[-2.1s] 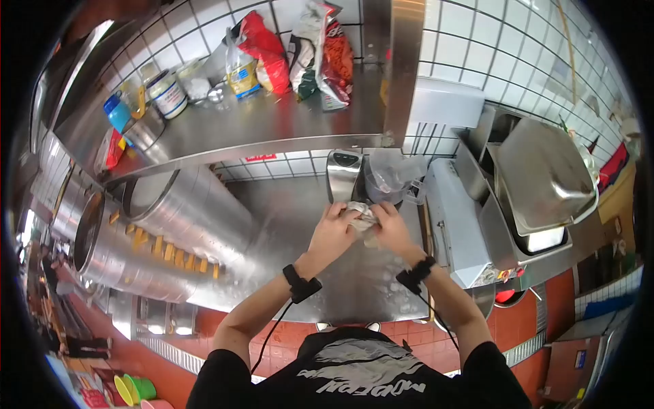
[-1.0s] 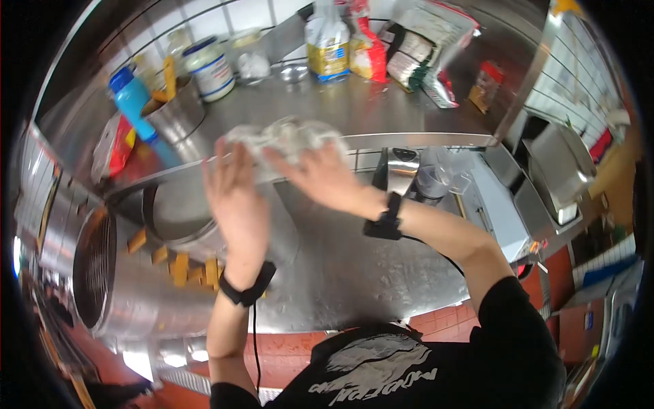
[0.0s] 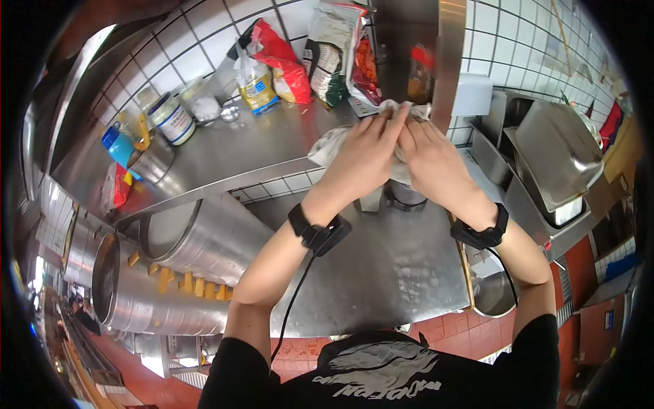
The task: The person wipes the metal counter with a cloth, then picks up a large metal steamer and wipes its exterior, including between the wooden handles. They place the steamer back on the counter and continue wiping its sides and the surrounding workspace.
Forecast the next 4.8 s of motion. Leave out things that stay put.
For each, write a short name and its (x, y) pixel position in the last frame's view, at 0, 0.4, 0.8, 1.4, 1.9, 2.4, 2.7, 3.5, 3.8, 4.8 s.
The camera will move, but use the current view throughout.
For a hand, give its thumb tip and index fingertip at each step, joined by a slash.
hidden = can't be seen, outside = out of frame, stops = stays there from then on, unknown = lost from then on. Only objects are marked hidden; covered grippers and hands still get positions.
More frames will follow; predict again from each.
white cleaning cloth: (368, 138) (308, 153) (203, 191) (357, 133) (361, 138) (206, 185) (181, 202) (364, 274) (365, 271) (385, 274)
metal steamer stack with white liner: (204, 240) (204, 240) (204, 240) (204, 240) (204, 240) (204, 240) (204, 240) (216, 236) (217, 236) (251, 247)
left hand: (388, 147)/(404, 106) (283, 143)/(285, 126) (172, 199)/(162, 176) (310, 137)/(324, 109) (338, 133)/(346, 107) (186, 254)/(181, 234) (168, 282)/(170, 270) (247, 293)/(244, 292) (247, 290)/(244, 290) (284, 319)/(280, 311)
right hand: (415, 154)/(401, 126) (287, 140)/(293, 115) (195, 208)/(179, 182) (387, 158)/(358, 127) (378, 168)/(356, 133) (187, 184)/(175, 165) (171, 196)/(156, 191) (363, 264)/(365, 249) (359, 270)/(361, 252) (394, 268)/(395, 253)

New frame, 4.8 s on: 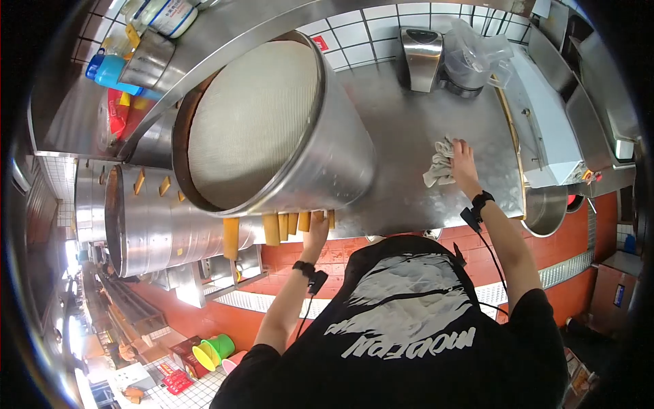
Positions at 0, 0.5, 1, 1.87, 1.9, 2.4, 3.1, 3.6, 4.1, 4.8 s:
white cleaning cloth: (441, 164) (457, 168) (452, 167) (446, 178) (447, 178) (484, 118) (457, 177) (477, 140) (460, 110) (474, 87)
metal steamer stack with white liner: (281, 138) (303, 148) (355, 119) (401, 188) (401, 188) (416, 188) (423, 190) (434, 138) (434, 136) (449, 114)
left hand: (326, 218)/(321, 209) (298, 220)/(295, 215) (319, 187)/(313, 177) (291, 221)/(292, 202) (323, 216)/(329, 196) (417, 187)/(412, 177) (407, 199)/(405, 185) (390, 197)/(379, 193) (410, 190)/(404, 180) (448, 194)/(434, 151)
right hand: (452, 157)/(453, 140) (456, 174)/(467, 153) (454, 168)/(468, 148) (448, 174)/(452, 151) (448, 174)/(452, 150) (482, 111)/(504, 70) (446, 169)/(451, 147) (474, 125)/(482, 85) (443, 84)/(440, 64) (469, 100)/(478, 49)

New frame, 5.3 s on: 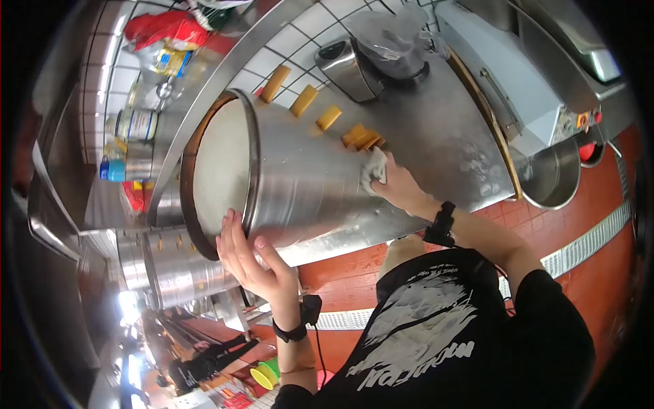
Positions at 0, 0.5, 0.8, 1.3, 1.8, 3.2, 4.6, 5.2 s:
white cleaning cloth: (374, 171) (327, 148) (374, 170) (388, 173) (385, 166) (451, 208) (412, 155) (414, 176)
metal steamer stack with white liner: (281, 174) (287, 177) (295, 179) (297, 185) (298, 182) (293, 180) (283, 182) (269, 192)
left hand: (256, 237)/(236, 215) (259, 236)/(238, 214) (260, 233)/(239, 215) (254, 244)/(235, 217) (264, 247)/(236, 223) (254, 239)/(231, 220) (241, 257)/(213, 236) (253, 260)/(208, 246)
right hand: (373, 181)/(380, 156) (329, 177)/(311, 146) (371, 197)/(360, 162) (388, 199)/(381, 168) (379, 168)/(379, 164) (451, 202)/(449, 202) (405, 175)/(396, 155) (396, 197)/(388, 188)

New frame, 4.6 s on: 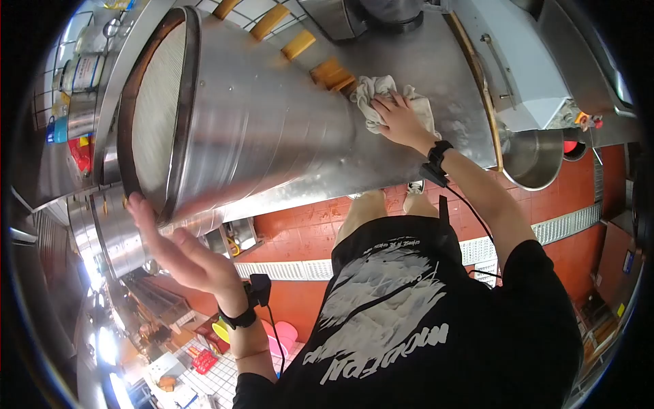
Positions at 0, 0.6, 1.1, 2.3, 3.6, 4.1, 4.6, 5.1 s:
white cleaning cloth: (390, 104) (390, 128) (441, 213) (401, 176) (226, 167) (338, 152) (341, 145) (281, 170)
metal steamer stack with white liner: (230, 121) (220, 125) (224, 140) (224, 131) (241, 130) (231, 136) (235, 106) (255, 113)
left hand: (173, 229)/(136, 202) (192, 226)/(137, 214) (173, 239)/(150, 219) (171, 241)/(151, 220) (173, 236)/(148, 220) (179, 231)/(147, 221) (246, 218)/(248, 207) (217, 169)/(209, 157)
right hand: (379, 124)/(372, 101) (366, 147)/(358, 136) (421, 217)/(419, 208) (402, 183)/(420, 149) (196, 214)/(173, 176) (320, 170)/(333, 147) (327, 149)/(346, 133) (273, 186)/(262, 174)

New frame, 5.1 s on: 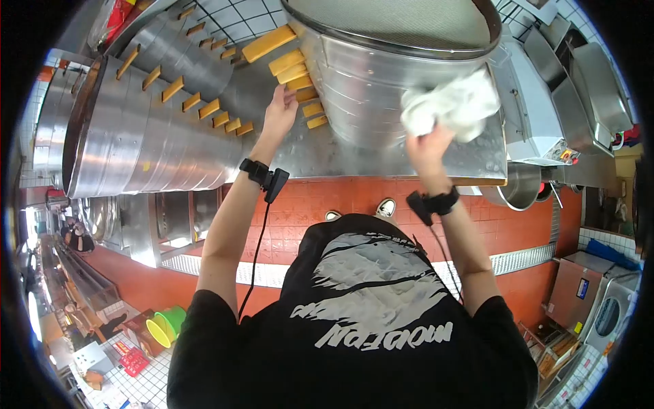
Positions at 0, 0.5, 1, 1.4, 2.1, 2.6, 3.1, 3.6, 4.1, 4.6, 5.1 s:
white cleaning cloth: (450, 106) (399, 149) (367, 72) (361, 155) (343, 46) (315, 118) (315, 137) (323, 142) (296, 85) (316, 108) (295, 90)
metal steamer stack with white liner: (383, 63) (395, 67) (396, 69) (403, 66) (391, 51) (390, 58) (390, 60) (395, 52) (399, 42) (402, 44) (407, 38)
left hand: (293, 99)/(285, 84) (304, 98)/(304, 87) stops
right hand: (407, 122)/(436, 100) (397, 152)/(416, 136) (358, 89)/(343, 75) (372, 159)/(365, 151) (378, 106)/(340, 90) (319, 137)/(311, 126) (327, 155)/(315, 146) (346, 159)/(341, 155) (318, 114)/(312, 97) (315, 131)/(312, 123) (342, 109)/(304, 76)

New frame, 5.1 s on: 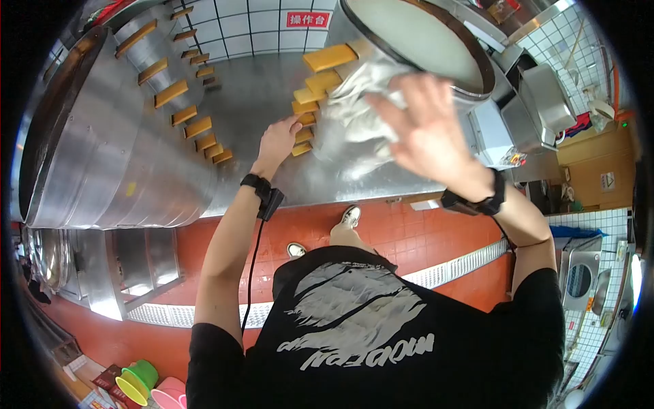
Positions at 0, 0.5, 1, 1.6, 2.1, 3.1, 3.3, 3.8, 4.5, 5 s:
white cleaning cloth: (360, 110) (326, 162) (421, 174) (386, 187) (390, 168) (389, 163) (386, 169) (381, 171) (419, 169) (422, 164)
metal steamer stack with white liner: (401, 72) (394, 91) (357, 84) (319, 75) (344, 83) (374, 76) (372, 74) (372, 76) (360, 83) (365, 82)
left hand: (298, 124)/(298, 114) (300, 125)/(302, 114) (301, 124)/(299, 112) (280, 123)/(276, 122) (304, 140)/(301, 139) (303, 147)/(290, 138) (305, 158)/(289, 143) (303, 159)/(300, 153) (400, 157)/(394, 161) (378, 196)/(377, 191)
right hand: (400, 133)/(378, 99) (337, 176)/(326, 166) (422, 171)/(428, 170) (387, 169)/(382, 172) (399, 150)/(391, 150) (392, 149)/(383, 151) (389, 162)/(381, 161) (382, 156)/(373, 156) (424, 163)/(419, 154) (433, 160)/(429, 154)

